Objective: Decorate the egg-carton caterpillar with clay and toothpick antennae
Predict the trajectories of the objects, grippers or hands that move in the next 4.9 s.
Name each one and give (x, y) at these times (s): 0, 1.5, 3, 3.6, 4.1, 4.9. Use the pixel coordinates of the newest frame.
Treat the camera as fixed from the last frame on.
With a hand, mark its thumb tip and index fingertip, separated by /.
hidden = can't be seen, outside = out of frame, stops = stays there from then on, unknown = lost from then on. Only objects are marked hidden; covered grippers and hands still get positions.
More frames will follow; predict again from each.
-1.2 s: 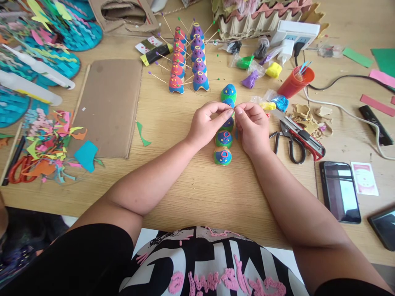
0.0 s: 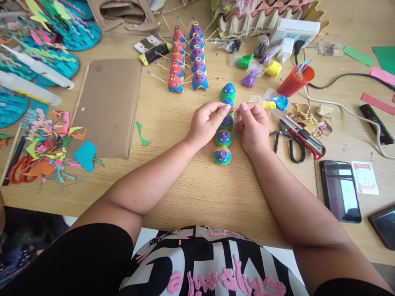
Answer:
left hand: (232, 104)/(231, 111) (223, 99)/(223, 101) (235, 114)/(233, 106) (228, 107)/(228, 106) (228, 107)/(228, 108) (231, 107)/(231, 110)
right hand: (245, 102)/(240, 116) (241, 101)/(237, 110) (238, 103)/(235, 113) (236, 105)/(234, 104) (232, 108)/(231, 106) (239, 102)/(237, 110)

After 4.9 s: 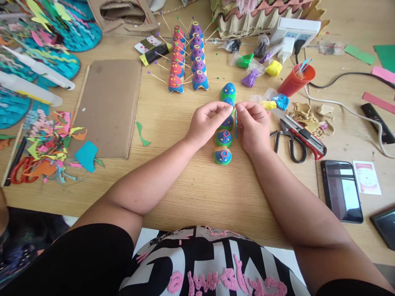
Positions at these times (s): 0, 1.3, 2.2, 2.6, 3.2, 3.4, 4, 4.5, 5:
left hand: (232, 107)/(232, 110) (229, 103)/(232, 107) (227, 103)/(226, 106) (226, 103)/(226, 105) (226, 101)/(224, 105) (226, 100)/(224, 104) (225, 100)/(224, 105) (221, 95)/(224, 106) (232, 108)/(231, 106)
right hand: (239, 102)/(237, 110) (240, 103)/(237, 114) (251, 98)/(230, 109) (231, 106)/(228, 112) (243, 100)/(229, 110) (228, 111)/(227, 108) (233, 105)/(232, 114) (238, 103)/(230, 113) (235, 105)/(231, 118)

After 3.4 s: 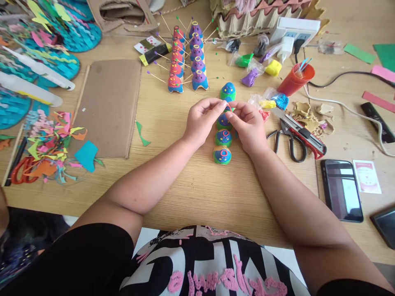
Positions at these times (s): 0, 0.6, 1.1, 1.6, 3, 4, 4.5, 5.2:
left hand: (226, 100)/(224, 104) (225, 99)/(224, 104) (221, 94)/(223, 105) (231, 107)/(231, 105) (224, 99)/(228, 101) (233, 111)/(231, 104) (233, 109)/(231, 108) (231, 106)/(229, 107)
right hand: (228, 110)/(227, 107) (232, 105)/(231, 113) (238, 102)/(230, 113) (235, 104)/(231, 118) (237, 103)/(230, 114) (242, 102)/(234, 118) (243, 101)/(233, 116) (238, 102)/(236, 107)

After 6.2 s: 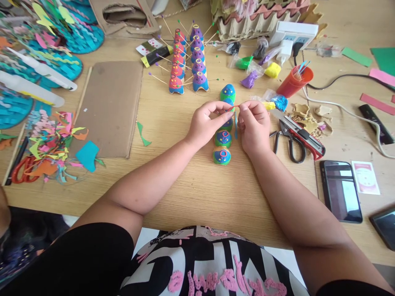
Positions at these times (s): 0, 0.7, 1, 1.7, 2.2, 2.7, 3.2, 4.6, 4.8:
thin strand of red clay: (236, 107) (235, 106) (235, 107) (234, 108) (235, 108) (232, 108) (231, 110) (227, 114) (227, 114)
left hand: (233, 112)/(231, 108) (231, 108)/(230, 108) (232, 111)/(230, 104) (231, 108)/(230, 108) (234, 112)/(230, 104) (226, 105)/(223, 98) (226, 104)/(224, 102) (222, 113)/(224, 110) (223, 112)/(224, 110)
right hand: (244, 103)/(240, 109) (243, 103)/(239, 110) (243, 103)/(239, 110) (240, 103)/(237, 112) (244, 102)/(240, 111) (241, 103)/(239, 111) (236, 104)/(237, 113) (226, 109)/(233, 117) (225, 109)/(233, 116)

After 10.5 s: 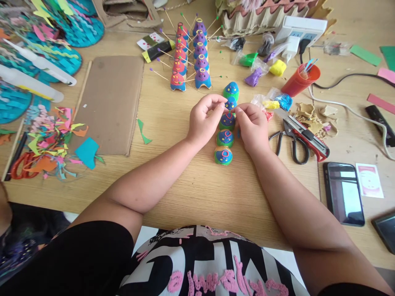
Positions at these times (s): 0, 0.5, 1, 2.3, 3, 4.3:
left hand: (225, 101)/(225, 102) (225, 102)/(226, 102) (225, 103)/(227, 103) (224, 110)/(227, 104) (223, 103)/(226, 103) (226, 107)/(228, 104)
right hand: (234, 103)/(233, 113) (230, 106)/(232, 114) (227, 108)/(233, 113) (230, 107)/(233, 111) (234, 102)/(230, 114) (225, 110)/(229, 111)

